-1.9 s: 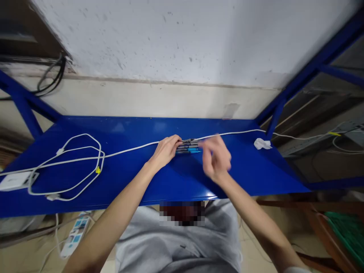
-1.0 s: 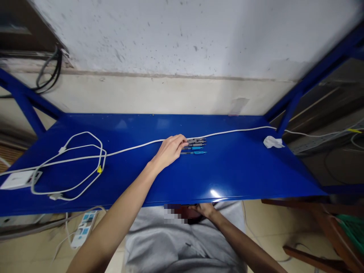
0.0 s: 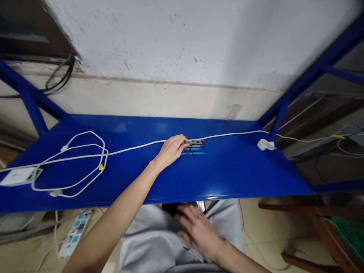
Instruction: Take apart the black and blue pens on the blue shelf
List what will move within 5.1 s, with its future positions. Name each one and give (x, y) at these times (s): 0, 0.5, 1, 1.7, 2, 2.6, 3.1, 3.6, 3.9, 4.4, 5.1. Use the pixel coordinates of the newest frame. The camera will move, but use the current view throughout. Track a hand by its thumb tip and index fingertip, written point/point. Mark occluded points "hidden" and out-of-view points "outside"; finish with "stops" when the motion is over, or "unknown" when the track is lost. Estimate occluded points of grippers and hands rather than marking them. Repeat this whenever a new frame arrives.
black pen with clear barrel: (192, 140) (187, 140) (190, 137) (185, 135) (184, 135) (186, 136) (186, 133) (185, 133) (186, 135) (177, 130) (186, 142)
black pen grip section: hidden hidden hidden hidden hidden hidden hidden hidden hidden (205, 132) (197, 138)
left hand: (187, 143)/(186, 145) (186, 141)/(186, 145) (180, 137)/(182, 141) (176, 140)/(181, 142) (175, 138)/(180, 140) (177, 138)/(180, 141) (187, 136)/(187, 134) (177, 137)/(185, 134) (186, 136)/(184, 138) (176, 130)/(177, 134) (191, 139)/(193, 141)
right hand: (185, 224)/(180, 207) (189, 139)/(191, 145) (195, 136)/(194, 136) (190, 135)/(187, 137) (190, 135)/(187, 135) (194, 134)/(188, 135) (196, 136)/(186, 132) (192, 136)/(187, 134) (191, 135)/(188, 136) (203, 127)/(200, 132) (196, 134)/(190, 137)

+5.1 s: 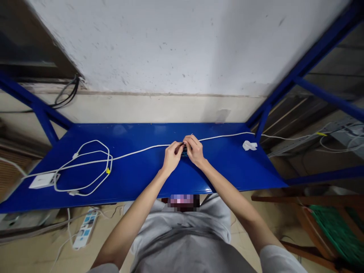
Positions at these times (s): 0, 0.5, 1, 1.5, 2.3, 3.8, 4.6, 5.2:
black pen with clear barrel: (178, 147) (179, 160) (180, 165) (178, 162) (177, 170) stops
blue pen with clear barrel: (184, 155) (184, 155) (184, 155) (184, 155) (184, 155) (179, 153) (176, 133) (175, 137)
black pen grip section: (188, 144) (198, 157) (190, 165) (199, 159) (185, 164) (181, 166) stops
left hand: (183, 145)/(184, 146) (181, 154)/(181, 155) (181, 155)/(182, 157) (180, 152)/(180, 153) (178, 156)/(177, 159) (177, 156)/(177, 157) (173, 135)/(176, 135) (168, 143)/(172, 145)
right hand: (186, 141)/(181, 143) (196, 155)/(193, 158) (186, 163)/(186, 169) (192, 157)/(190, 154) (176, 165)/(178, 168) (189, 156)/(187, 155) (183, 130)/(181, 136) (181, 140)/(178, 140)

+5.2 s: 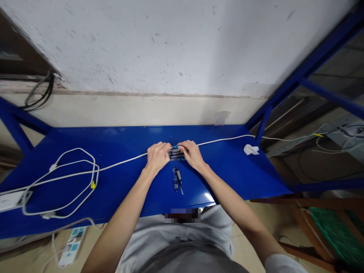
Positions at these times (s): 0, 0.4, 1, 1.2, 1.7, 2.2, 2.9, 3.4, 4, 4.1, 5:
blue pen with clear barrel: (173, 147) (174, 148) (175, 148) (175, 145) (166, 143) (167, 145) (169, 147) (168, 148) (168, 175) (171, 177) (162, 176)
blue pen grip section: hidden hidden hidden hidden (193, 142) (182, 164) (183, 174) (182, 171) (184, 170) (181, 173) (182, 172)
left hand: (165, 150)/(169, 152) (166, 151)/(171, 153) (174, 148)/(172, 149) (174, 147)/(175, 143) (166, 144)/(168, 144) (168, 144)/(170, 145) (171, 145)/(172, 146) (171, 145)/(172, 146) (175, 167)/(176, 167) (177, 169)/(177, 169) (165, 170)/(164, 171)
right hand: (179, 147)/(175, 147) (176, 149)/(174, 148) (184, 146)/(177, 146) (181, 147)/(175, 145) (191, 139)/(188, 142) (174, 166)/(174, 166) (178, 176)/(176, 181) (177, 171)/(175, 169) (183, 157)/(182, 153) (184, 154)/(183, 154) (181, 161)/(185, 164)

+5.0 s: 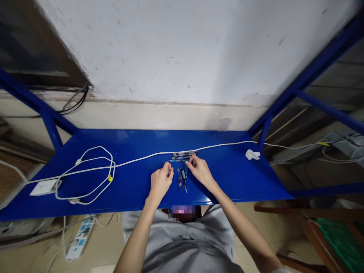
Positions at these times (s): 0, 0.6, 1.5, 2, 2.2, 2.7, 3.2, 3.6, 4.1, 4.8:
blue pen with clear barrel: (169, 172) (172, 178) stops
blue pen with clear barrel: (180, 160) (180, 160) (180, 160) (180, 160) (180, 160) (180, 160) (182, 160) (182, 147) (183, 148) (181, 153)
left hand: (171, 169)/(171, 170) (173, 166)/(171, 169) (171, 165)/(172, 168) (171, 166)/(172, 168) (173, 168)/(173, 168) (172, 168)/(173, 167) (168, 165)/(170, 166) (179, 150)/(182, 147) (181, 149)/(183, 147) (181, 150)/(182, 151)
right hand: (186, 161)/(190, 165) (191, 158)/(189, 167) (178, 160)/(182, 164) (178, 155)/(181, 159) (180, 155)/(181, 158) (176, 169)/(177, 166) (188, 161)/(188, 160) (186, 148)/(183, 149) (189, 148)/(183, 149) (185, 149)/(184, 152)

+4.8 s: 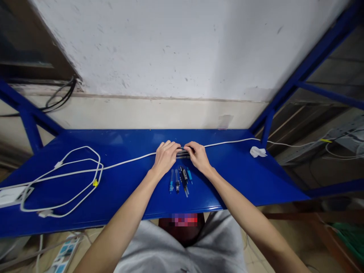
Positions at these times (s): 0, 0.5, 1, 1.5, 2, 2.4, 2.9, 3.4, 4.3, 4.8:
blue pen grip section: hidden hidden hidden hidden hidden (201, 145) (188, 159) (188, 164) (198, 168) (192, 173)
left hand: (180, 148)/(181, 150) (177, 149)/(179, 153) (177, 148)/(178, 152) (178, 150)/(174, 155) (178, 150)/(179, 151) (172, 146)/(174, 150) (173, 148)/(175, 151) (172, 147)/(175, 150) (177, 146)/(179, 149) (182, 149)/(184, 149)
right hand: (185, 146)/(183, 151) (185, 147)/(182, 149) (185, 148)/(182, 149) (188, 150)/(184, 152) (184, 151)/(179, 151) (196, 140)/(194, 144) (176, 165)/(179, 164) (177, 172)/(178, 173) (188, 162)/(189, 163) (191, 141)/(192, 143)

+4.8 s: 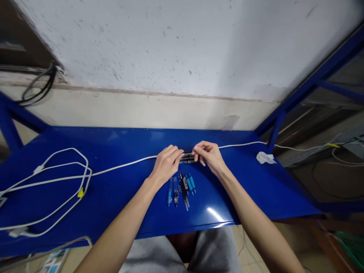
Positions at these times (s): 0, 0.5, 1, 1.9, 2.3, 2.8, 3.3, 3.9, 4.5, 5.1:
blue pen with clear barrel: (180, 154) (174, 152) (171, 156) (168, 155) (163, 196) (158, 191) stops
left hand: (183, 154)/(185, 153) (176, 151)/(177, 147) (174, 151)/(175, 150) (173, 152)/(172, 153) (170, 166)/(167, 170) (188, 150)/(187, 147) (177, 149)/(174, 158) (179, 148)/(176, 157) (177, 148)/(174, 157) (186, 153)/(188, 154)
right hand: (194, 146)/(195, 148) (189, 148)/(191, 158) (189, 152)/(189, 160) (189, 152)/(187, 155) (189, 154)/(188, 157) (189, 152)/(188, 154) (191, 152)/(188, 152) (189, 153)/(186, 155) stops

